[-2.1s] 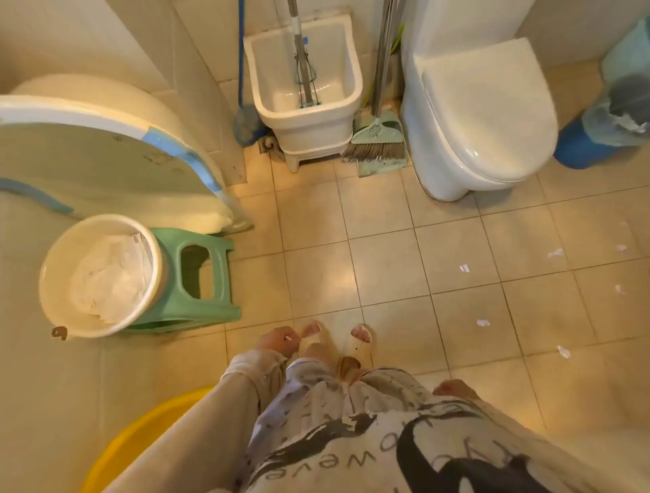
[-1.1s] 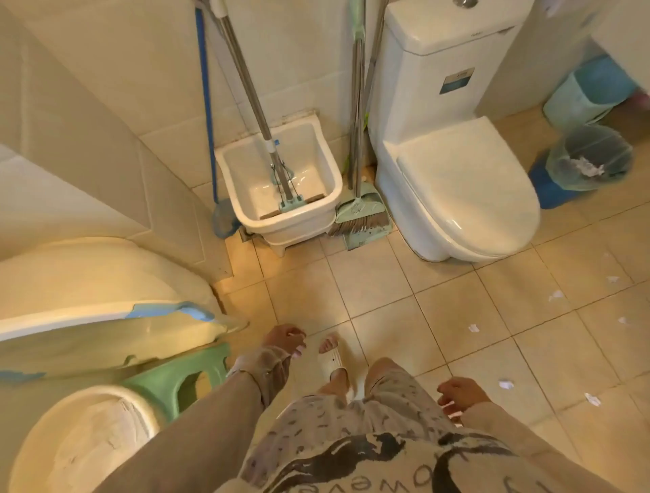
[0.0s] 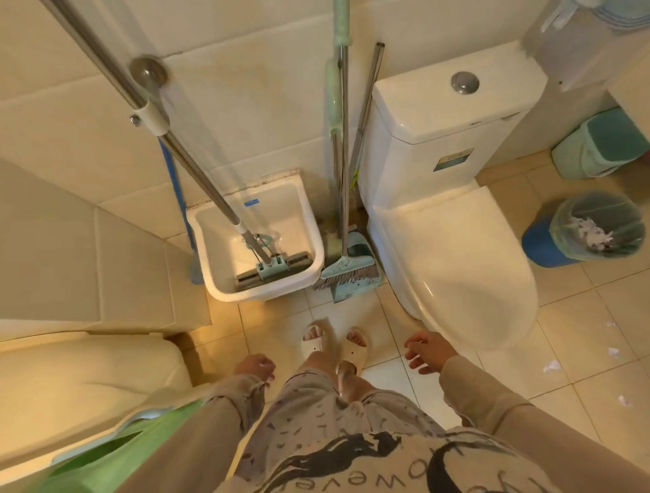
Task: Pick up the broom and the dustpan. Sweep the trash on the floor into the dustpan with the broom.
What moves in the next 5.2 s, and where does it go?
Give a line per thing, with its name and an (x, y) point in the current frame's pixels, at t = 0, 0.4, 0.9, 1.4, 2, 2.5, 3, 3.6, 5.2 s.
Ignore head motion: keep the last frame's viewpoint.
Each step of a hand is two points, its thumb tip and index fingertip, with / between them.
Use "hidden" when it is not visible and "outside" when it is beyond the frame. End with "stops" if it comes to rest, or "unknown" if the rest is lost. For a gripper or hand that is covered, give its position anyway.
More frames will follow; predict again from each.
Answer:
green broom with steel handle: (344, 158) (344, 158) (344, 158) (347, 176) (379, 223) (372, 278) (355, 326) (337, 410) (390, 471)
green long-handled dustpan: (352, 269) (352, 269) (352, 269) (345, 204) (352, 222) (360, 249) (326, 253) (338, 389) (455, 446)
left hand: (269, 368)/(272, 372) (309, 234)/(311, 236) (323, 86)/(336, 61) (332, 97)/(346, 90) (354, 149)/(350, 151) (382, 183)/(380, 184) (367, 216)/(369, 218) (383, 349)/(395, 332) (482, 424)/(477, 404)
right hand: (409, 344)/(403, 347) (391, 264)/(389, 269) (356, 107)/(354, 106) (356, 50)/(329, 62) (390, 154)/(389, 157) (395, 245)/(395, 243) (345, 314)/(350, 319) (333, 432)/(329, 443) outside

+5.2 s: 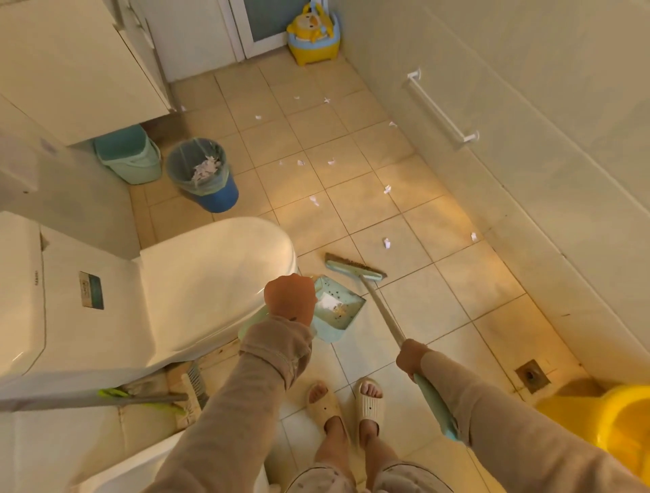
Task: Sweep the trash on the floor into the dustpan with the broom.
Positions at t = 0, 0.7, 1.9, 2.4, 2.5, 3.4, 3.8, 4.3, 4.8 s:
green broom with steel handle: (394, 330) (420, 338) (490, 289) (474, 218) (462, 224) (445, 247) (453, 263) (560, 230) (564, 214)
green long-handled dustpan: (330, 308) (320, 314) (373, 253) (386, 207) (384, 201) (378, 193) (395, 187) (467, 171) (489, 162)
left hand: (309, 288)/(298, 289) (296, 296)/(284, 294) (346, 221)/(323, 220) (369, 176)/(349, 170) (368, 173)/(348, 166) (367, 168)/(348, 162) (389, 155)/(372, 148) (457, 130)/(441, 121) (472, 128)/(453, 117)
right hand: (400, 361)/(394, 358) (444, 373)/(445, 375) (511, 330)/(519, 327) (480, 248)/(484, 243) (467, 253)/(467, 247) (449, 279)/(451, 272) (459, 293)/(459, 287) (559, 257)/(564, 250) (565, 239)/(573, 229)

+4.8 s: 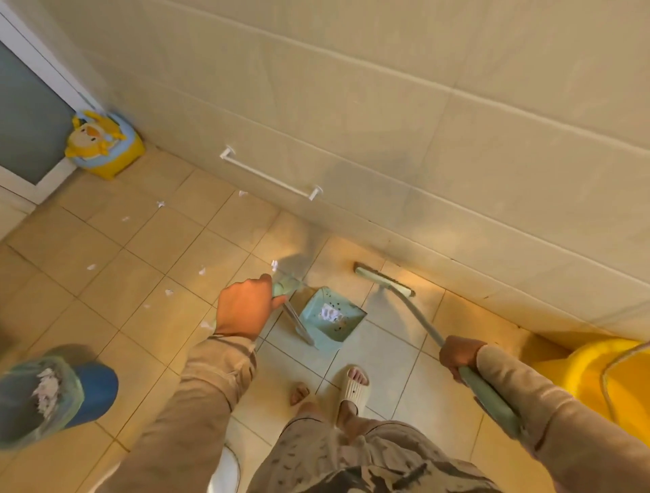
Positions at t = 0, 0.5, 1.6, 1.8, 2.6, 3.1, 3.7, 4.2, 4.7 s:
green broom with steel handle: (432, 331) (441, 370) (317, 282) (290, 259) (333, 277) (321, 245) (244, 253) (183, 280) (240, 296)
green long-handled dustpan: (328, 317) (320, 324) (214, 321) (206, 309) (214, 288) (208, 288) (162, 355) (133, 398) (131, 402)
left hand: (287, 291)/(260, 283) (284, 296)/(260, 287) (165, 305)/(143, 312) (163, 301)/(140, 307) (161, 291)/(136, 297) (150, 308)/(125, 316) (87, 414)/(74, 447) (67, 443)/(52, 477) (66, 444)/(49, 477)
right hand: (448, 360)/(449, 360) (466, 406)/(468, 409) (343, 303)/(339, 304) (312, 275)/(304, 276) (363, 290)/(359, 289) (354, 257)/(349, 248) (282, 252)/(272, 246) (216, 276)/(211, 278) (266, 285)/(259, 288)

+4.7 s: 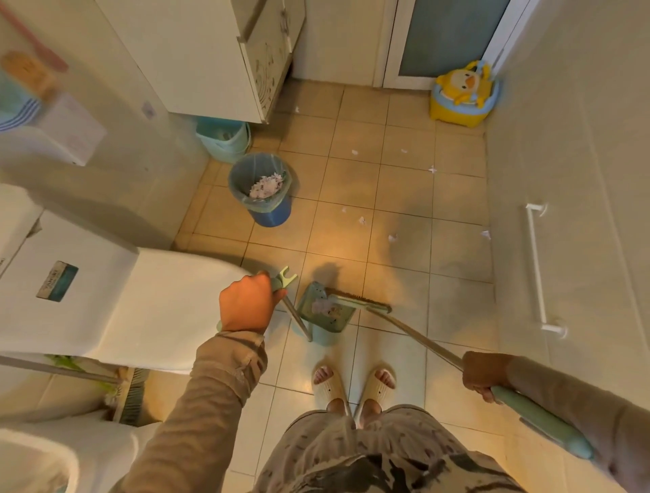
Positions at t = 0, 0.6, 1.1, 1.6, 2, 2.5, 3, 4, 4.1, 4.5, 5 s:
green broom with steel handle: (447, 356) (473, 344) (514, 289) (535, 196) (520, 243) (537, 253) (519, 193) (516, 181) (516, 174) (494, 132) (444, 147)
green long-handled dustpan: (324, 309) (337, 300) (382, 260) (428, 228) (425, 220) (416, 220) (412, 201) (413, 181) (413, 181) (411, 178) (396, 177)
left hand: (285, 282)/(261, 281) (299, 271)/(275, 271) (347, 234)/(323, 229) (397, 202)/(373, 197) (396, 198)/(373, 195) (387, 194)/(365, 191) (372, 181)/(351, 183) (381, 169)/(360, 174) (380, 169)/(360, 174) (365, 159)/(343, 165) (364, 166)/(343, 176)
right hand: (475, 384)/(470, 379) (502, 379)/(505, 375) (535, 324)/(539, 317) (547, 216)/(553, 214) (542, 269)/(545, 260) (564, 282)/(576, 266) (541, 214)/(552, 201) (540, 189)/(545, 175) (539, 185)/(549, 167) (514, 141)/(523, 127) (462, 161)/(472, 158)

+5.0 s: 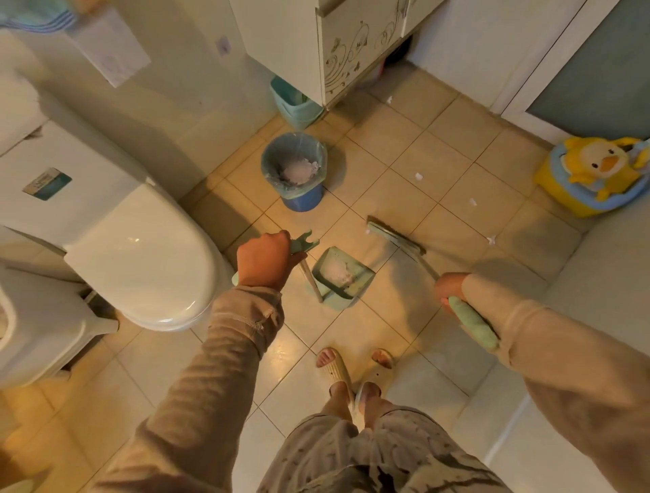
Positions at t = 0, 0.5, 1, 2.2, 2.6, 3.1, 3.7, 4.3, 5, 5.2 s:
green broom with steel handle: (429, 270) (440, 353) (491, 374) (504, 320) (519, 319) (503, 354) (440, 316) (485, 316) outside outside
green long-handled dustpan: (338, 278) (334, 286) (360, 276) (514, 233) (520, 231) (521, 228) (520, 230) (522, 206) (572, 188) (567, 184)
left hand: (305, 248)/(279, 244) (303, 251)/(280, 246) (340, 243)/(320, 231) (539, 194)/(547, 176) (555, 199)/(561, 182) (567, 202)/(570, 184) (570, 202)/(573, 182) (536, 162)/(533, 149) (552, 144)/(528, 133) (552, 134)/(527, 123)
right hand: (442, 298)/(446, 308) (462, 384)/(465, 379) (504, 415)/(518, 411) (470, 329)/(477, 324) (486, 317)/(485, 313) (468, 367)/(480, 364) (424, 313)/(423, 320) (447, 331)/(459, 329) (645, 325)/outside outside

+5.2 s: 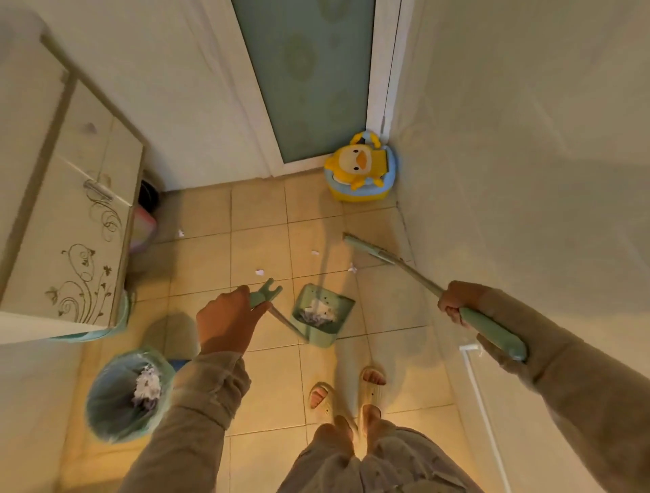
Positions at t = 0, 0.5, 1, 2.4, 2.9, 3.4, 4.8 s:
green broom with steel handle: (429, 286) (381, 287) (415, 332) (392, 224) (389, 228) (285, 238) (295, 193)
green long-handled dustpan: (320, 313) (306, 303) (305, 314) (312, 285) (296, 300) (248, 328) (226, 274)
left hand: (268, 294)/(245, 293) (268, 288)/(248, 289) (267, 283)/(246, 282) (273, 283)/(252, 291) (245, 312)/(226, 327) (206, 341)/(186, 360) (173, 277)/(154, 298)
right hand: (444, 313)/(451, 314) (400, 312)/(402, 321) (440, 358)/(442, 351) (408, 223)/(414, 219) (409, 231)/(415, 223) (307, 246)/(309, 244) (312, 196)/(315, 191)

